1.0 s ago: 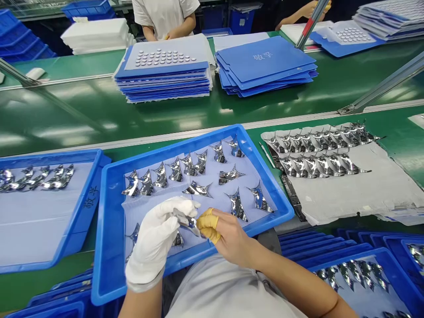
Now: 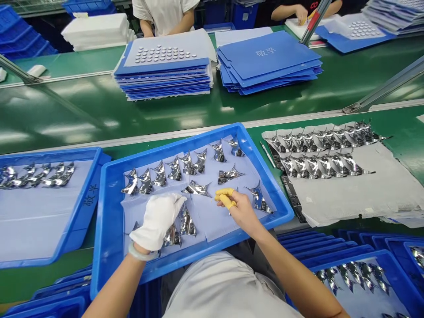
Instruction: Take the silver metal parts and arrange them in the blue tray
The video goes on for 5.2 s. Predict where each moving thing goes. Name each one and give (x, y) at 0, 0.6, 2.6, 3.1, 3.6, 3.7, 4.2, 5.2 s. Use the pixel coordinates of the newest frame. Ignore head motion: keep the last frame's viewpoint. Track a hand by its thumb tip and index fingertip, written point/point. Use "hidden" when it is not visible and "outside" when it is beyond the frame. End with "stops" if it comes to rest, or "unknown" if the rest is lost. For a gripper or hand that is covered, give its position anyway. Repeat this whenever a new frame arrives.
silver pointed metal part: (197, 189) (205, 194) (323, 163) (381, 160) (370, 162) (364, 163) stops
silver pointed metal part: (239, 203) (239, 203) (239, 203) (239, 203) (239, 203) (239, 203) (236, 205) (196, 212)
left hand: (187, 197)/(184, 204) (205, 191)/(211, 192) unknown
right hand: (220, 196)/(215, 195) (224, 192)/(219, 190) (308, 171)/(303, 171) (367, 161)/(378, 159) (364, 158)/(369, 160) (356, 157)/(359, 157) (262, 184)/(253, 183) (202, 221)/(197, 230)

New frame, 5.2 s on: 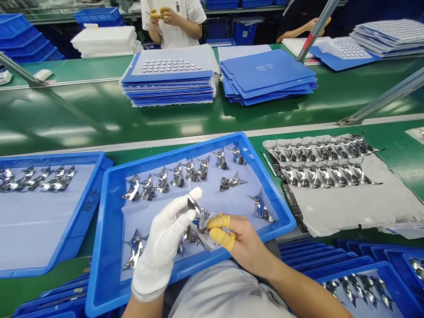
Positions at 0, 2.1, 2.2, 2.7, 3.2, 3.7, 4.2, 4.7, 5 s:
silver pointed metal part: (202, 221) (199, 236) (199, 236) (198, 235) (204, 233) (196, 233) (196, 235) (196, 233) (198, 231)
left hand: (190, 211)/(192, 193) (206, 218)/(217, 203) (207, 217)/(218, 204) (201, 211)/(211, 200) (200, 204)/(211, 196) (195, 203)/(203, 192) (196, 205)/(203, 192) (195, 203)/(203, 191) (198, 202)/(203, 191)
right hand: (210, 230)/(204, 239) (203, 241)/(210, 243) (203, 241)/(210, 243) (205, 236)/(212, 243) (209, 233)/(207, 240) (209, 243)/(202, 243) (208, 248)/(202, 247) (208, 241)/(201, 243) (209, 236)/(204, 236)

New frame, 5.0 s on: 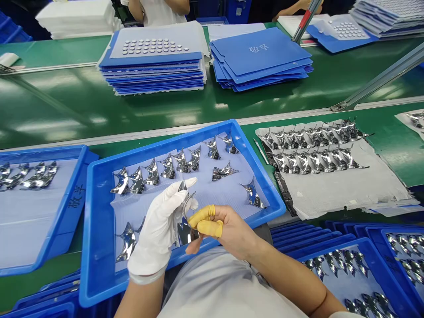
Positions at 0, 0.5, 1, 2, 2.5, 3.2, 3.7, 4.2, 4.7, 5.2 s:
silver pointed metal part: (185, 220) (194, 208) (197, 207) (204, 198) (196, 200) (193, 208) (188, 210) (186, 208) (187, 209) (189, 199)
thin pen-like hand tool: (261, 152) (261, 152) (261, 152) (261, 152) (258, 143) (225, 196) (208, 215) (215, 201) (210, 208) (265, 145)
left hand: (185, 191)/(191, 180) (188, 196)/(182, 180) (190, 217)/(182, 195) (207, 195)/(203, 178) (185, 189)/(184, 183) (183, 188)/(190, 187) (179, 191)/(185, 188) (177, 189)/(185, 187) (178, 190)/(185, 184) (173, 187)/(173, 182)
right hand: (194, 224)/(191, 225) (202, 209)/(206, 216) (207, 216)/(206, 221) (216, 196)/(217, 192) (252, 149)/(255, 145) (226, 200)/(213, 191) (207, 220)/(189, 209) (213, 204)/(202, 189) (208, 212)/(194, 202) (265, 147)/(262, 144)

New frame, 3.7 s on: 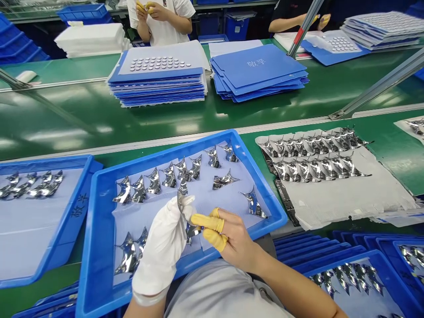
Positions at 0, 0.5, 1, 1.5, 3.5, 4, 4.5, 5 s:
silver pointed metal part: (188, 221) (187, 219) (189, 220) (195, 209) (197, 229) (193, 224) (197, 230) (199, 221)
thin pen-like hand tool: (207, 226) (214, 211) (208, 219) (265, 154) (260, 160) stops
left hand: (179, 201)/(185, 198) (177, 199)/(185, 197) (178, 201)/(185, 194) (174, 196)/(174, 192) (197, 211)/(188, 201) unknown
right hand: (205, 232)/(188, 220) (212, 215)/(202, 200) (207, 223)/(193, 213) (264, 156)/(261, 153) (203, 218)/(207, 222) (201, 225)/(205, 230) (196, 234)/(205, 235) (204, 225)/(208, 233)

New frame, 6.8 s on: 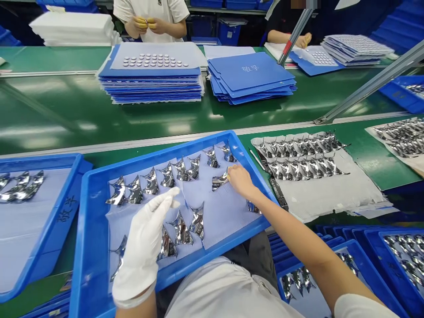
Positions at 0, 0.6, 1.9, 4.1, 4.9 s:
silver pointed metal part: (222, 180) (200, 210) (204, 220) (345, 166) (345, 166)
silver pointed metal part: (252, 207) (252, 207) (252, 207) (252, 207) (218, 209)
left hand: (172, 202)/(174, 192) (196, 204)/(194, 186) (194, 202)/(192, 186) (220, 195)/(214, 188) (221, 208)/(219, 192)
right hand: (231, 173)/(228, 174) (210, 208)/(201, 201) (209, 215)/(211, 221) (317, 159)/(314, 155) (230, 215)/(223, 212)

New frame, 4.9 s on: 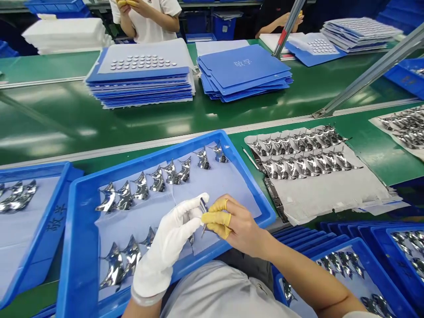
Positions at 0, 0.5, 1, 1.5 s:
silver pointed metal part: (203, 215) (187, 222) (193, 223) (191, 228)
left hand: (201, 215)/(202, 198) (181, 205)/(179, 213) (169, 209)/(174, 197) (176, 208)/(178, 195)
right hand: (208, 224)/(198, 222) (194, 232)/(187, 232) (193, 226)/(197, 227) (192, 230)/(196, 231)

